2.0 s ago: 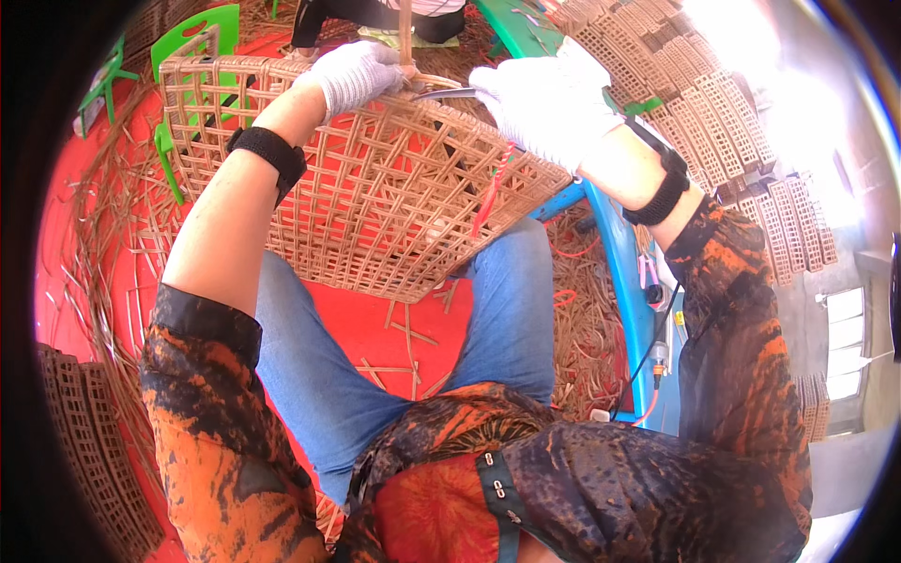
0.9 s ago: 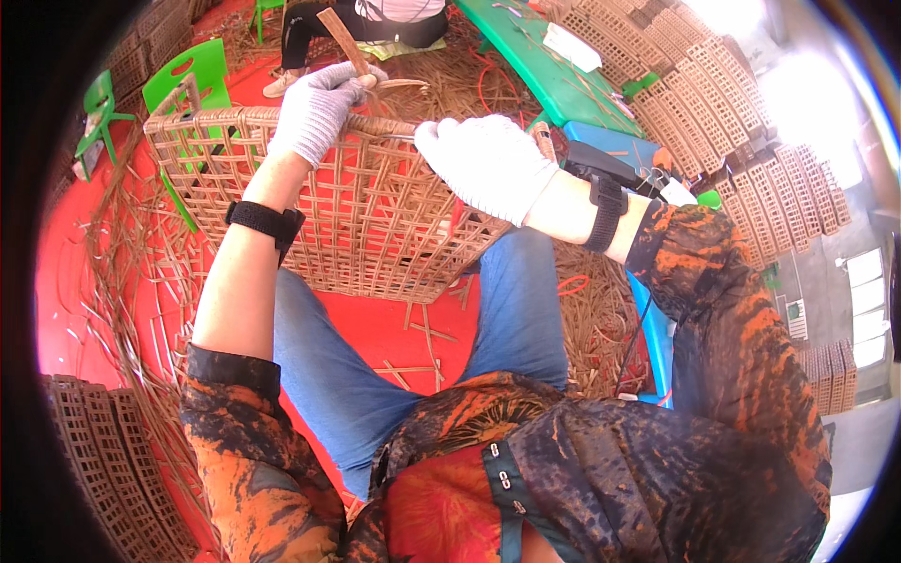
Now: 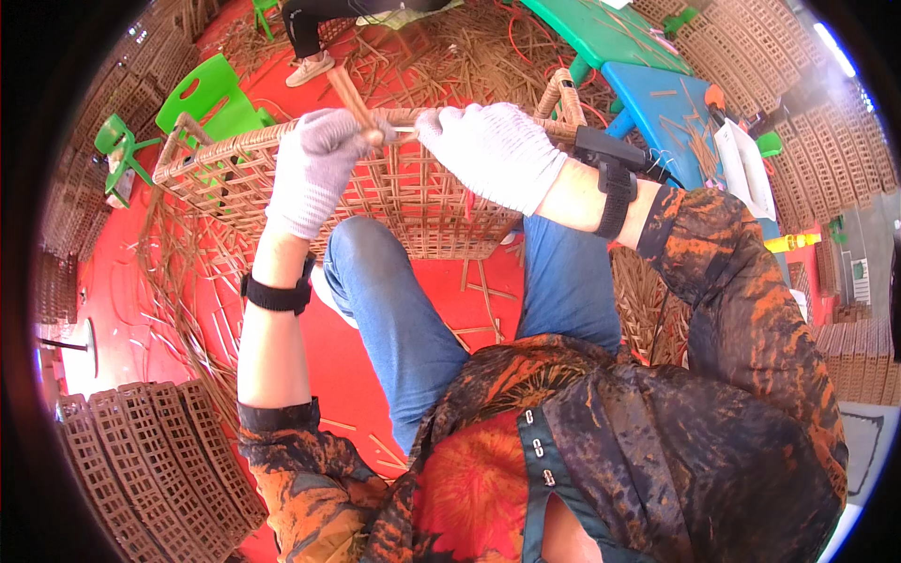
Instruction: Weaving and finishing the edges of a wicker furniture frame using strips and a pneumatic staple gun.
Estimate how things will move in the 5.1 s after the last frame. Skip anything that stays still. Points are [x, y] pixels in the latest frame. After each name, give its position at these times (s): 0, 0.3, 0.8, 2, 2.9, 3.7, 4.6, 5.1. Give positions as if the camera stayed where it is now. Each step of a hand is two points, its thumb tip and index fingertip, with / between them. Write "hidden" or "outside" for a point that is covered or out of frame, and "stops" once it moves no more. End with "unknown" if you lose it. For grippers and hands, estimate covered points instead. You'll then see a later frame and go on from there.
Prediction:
woven wicker frame: [387, 186] [393, 187] [394, 186] [377, 190] [369, 185] [369, 187] [370, 184] [378, 195]
metal weaving tool with red cord: [408, 129] [403, 127] [377, 88] [364, 103] [380, 100] [443, 114] [422, 109] [407, 134]
tan wicker strip: [352, 101] [368, 142] [365, 154] [388, 176] [384, 193] [392, 180] [384, 180] [366, 191]
left hand: [374, 141]/[384, 132] [369, 167]/[383, 153] [369, 169]/[372, 167] [343, 111]/[322, 63] [363, 125]/[367, 115] [382, 118]/[379, 103] [380, 117]/[381, 102] [376, 123]/[381, 111]
right hand: [451, 144]/[434, 119] [446, 139]/[433, 119] [380, 118]/[395, 93] [371, 143]/[411, 115] [393, 122]/[402, 96] [468, 123]/[466, 112] [447, 118]/[457, 109] [443, 158]/[420, 126]

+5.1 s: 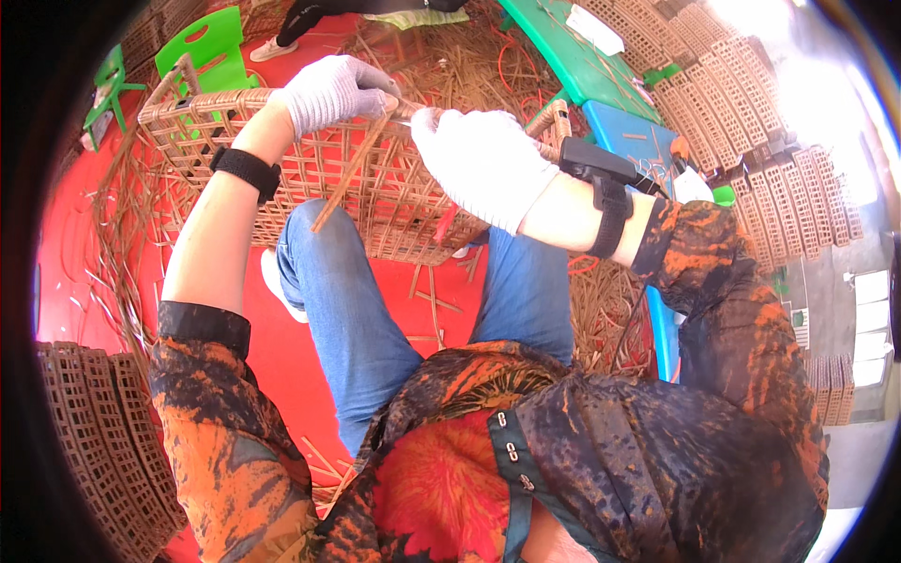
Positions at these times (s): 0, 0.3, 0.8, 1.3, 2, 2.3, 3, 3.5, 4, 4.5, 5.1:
woven wicker frame: [363, 176] [369, 181] [366, 171] [374, 173] [391, 185] [380, 182] [395, 162] [376, 161] [351, 170] [345, 170] [343, 167]
metal weaving tool with red cord: [405, 122] [404, 135] [399, 139] [408, 153] [641, 268] [663, 271] stops
grey pneumatic staple gun: [691, 251] [691, 251] [691, 251] [691, 251] [691, 251] [691, 251] [717, 257] [698, 108] [478, 147] [441, 142] [421, 157]
tan wicker strip: [352, 169] [343, 182] [336, 186] [332, 195] hidden hidden [332, 165] [338, 161] [351, 152] [356, 149] [359, 146]
left hand: [382, 103]/[386, 94] [373, 117]/[381, 101] [368, 125]/[370, 103] [361, 131]/[357, 106] [267, 117]/[289, 94] [251, 109]/[270, 90] [347, 104]/[354, 88] [357, 107]/[369, 86] [365, 106]/[376, 86] [370, 101]/[383, 84] [374, 100]/[384, 86]
right hand: [444, 148]/[431, 113] [443, 161]/[425, 121] [435, 169]/[424, 126] [449, 214]/[430, 168] [631, 295]/[634, 284] [653, 288]/[660, 284] [701, 285]/[719, 279] [670, 208]/[664, 180] [451, 218]/[460, 198] [428, 205]/[437, 189] [401, 228]/[412, 213]

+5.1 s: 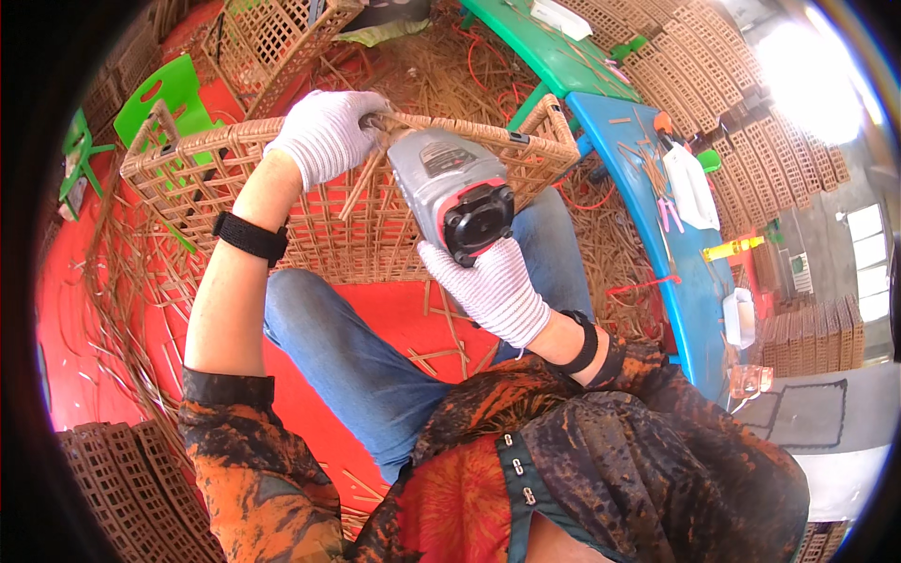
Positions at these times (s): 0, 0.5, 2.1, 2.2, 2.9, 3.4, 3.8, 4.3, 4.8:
woven wicker frame: [349, 204] [322, 196] [341, 193] [339, 196] [344, 205] [339, 208] [337, 209] [336, 211] [338, 226]
grey pneumatic staple gun: [450, 194] [440, 198] [438, 196] [437, 195] [440, 196] [438, 197] [437, 196] [437, 195] [432, 183]
tan wicker strip: [362, 180] [363, 187] [357, 203] [356, 201] [357, 205] [356, 185] [353, 186] [352, 186] [353, 199]
left hand: [370, 130]/[377, 114] [372, 144]/[378, 128] [351, 125]/[374, 119] [351, 124]/[375, 118] [373, 137]/[379, 116] [373, 138]/[377, 113] [370, 131]/[376, 109] [373, 134]/[374, 111] [377, 122]/[370, 95]
right hand: [427, 260]/[434, 242] [416, 257]/[431, 224] [418, 254]/[433, 208] [418, 254]/[434, 209] [416, 255]/[428, 223] [415, 253]/[426, 222] [410, 254]/[421, 227] [403, 250]/[417, 225] [407, 235]/[413, 212]

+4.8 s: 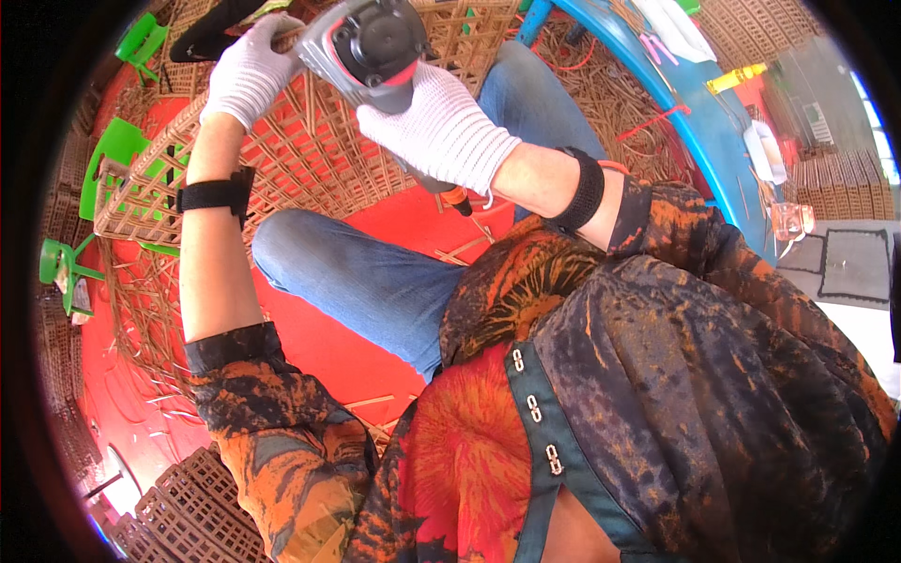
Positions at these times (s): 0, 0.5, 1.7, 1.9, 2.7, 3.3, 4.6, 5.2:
woven wicker frame: [310, 148] [333, 113] [357, 110] [362, 104] [355, 96] [355, 96] [355, 96] [379, 101]
grey pneumatic staple gun: [366, 53] outside [742, 178] stops
pink-handled snips: [655, 48] hidden [642, 46] [646, 49] [431, 56] [396, 34] outside [664, 56]
tan wicker strip: [310, 113] [305, 115] [305, 115] [305, 115] [300, 105] [310, 108] [392, 118] hidden
left hand: [309, 45]/[294, 29] [291, 70]/[291, 41] [175, 123]/[170, 105] [174, 132]/[164, 122] [287, 80]/[307, 80] [288, 82]/[312, 82] [386, 150]/[385, 141] [269, 89]/[272, 74]
right hand: [369, 116]/[370, 97] [583, 1]/[586, 15] [645, 53]/[652, 43] [639, 53]/[645, 45] [428, 32]/[417, 70] [432, 48]/[388, 9] [412, 15]/outside [653, 66]/[667, 65]

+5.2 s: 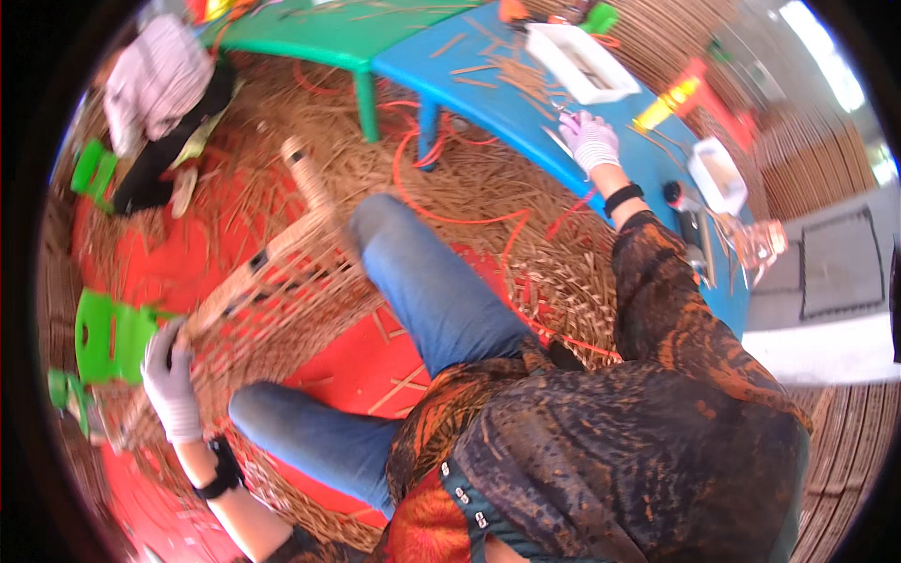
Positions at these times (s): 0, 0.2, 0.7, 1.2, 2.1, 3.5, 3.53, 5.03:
woven wicker frame: [268, 324] [266, 309] [243, 328] [236, 349] [238, 352] [240, 363] [242, 361] [244, 351]
metal weaving tool with red cord: [562, 145] [562, 145] [559, 133] [252, 296] [186, 333] [180, 350] [180, 351] [199, 323]
pink-handled snips: [569, 120] [605, 137] [620, 148] [620, 148] hidden hidden hidden hidden
left hand: [180, 346]/[177, 324] [170, 353]/[170, 328] [192, 346]/[186, 319] [184, 339]/[181, 319] [182, 323]/[180, 303] [193, 315]/[189, 302] [193, 314]/[188, 302] [194, 323]/[186, 300]
right hand: [563, 129]/[580, 119] [592, 144]/[611, 140] [563, 148]/[572, 146] [288, 262]/[278, 255] [208, 294]/[208, 280] [213, 319]/[215, 301] [212, 319]/[214, 300] [233, 290]/[221, 282]

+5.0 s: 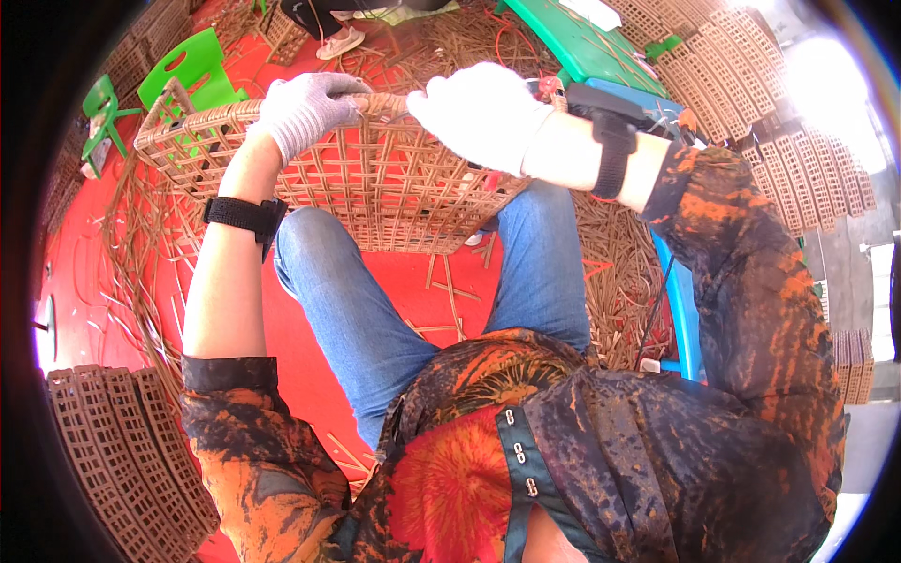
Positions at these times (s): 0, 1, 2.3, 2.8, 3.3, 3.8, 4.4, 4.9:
woven wicker frame: [369, 176] [367, 173] [363, 163] [363, 159] [376, 159] [381, 160] [386, 159] [371, 165]
metal weaving tool with red cord: [404, 107] [388, 104] [399, 98] [392, 99] [392, 93] [384, 99] [391, 86] [374, 86]
left hand: [353, 113]/[358, 93] [377, 102]/[359, 101] [349, 106]/[354, 88] [364, 103]/[361, 92] [361, 111]/[359, 93] [367, 116]/[365, 96] [361, 122]/[366, 101] [358, 118]/[358, 100]
right hand: [443, 119]/[433, 106] [422, 112]/[422, 102] [434, 109]/[426, 99] [426, 106]/[423, 100] [429, 74]/[434, 74] [394, 83]/[405, 70] [410, 68]/[428, 55] [404, 96]/[417, 87]

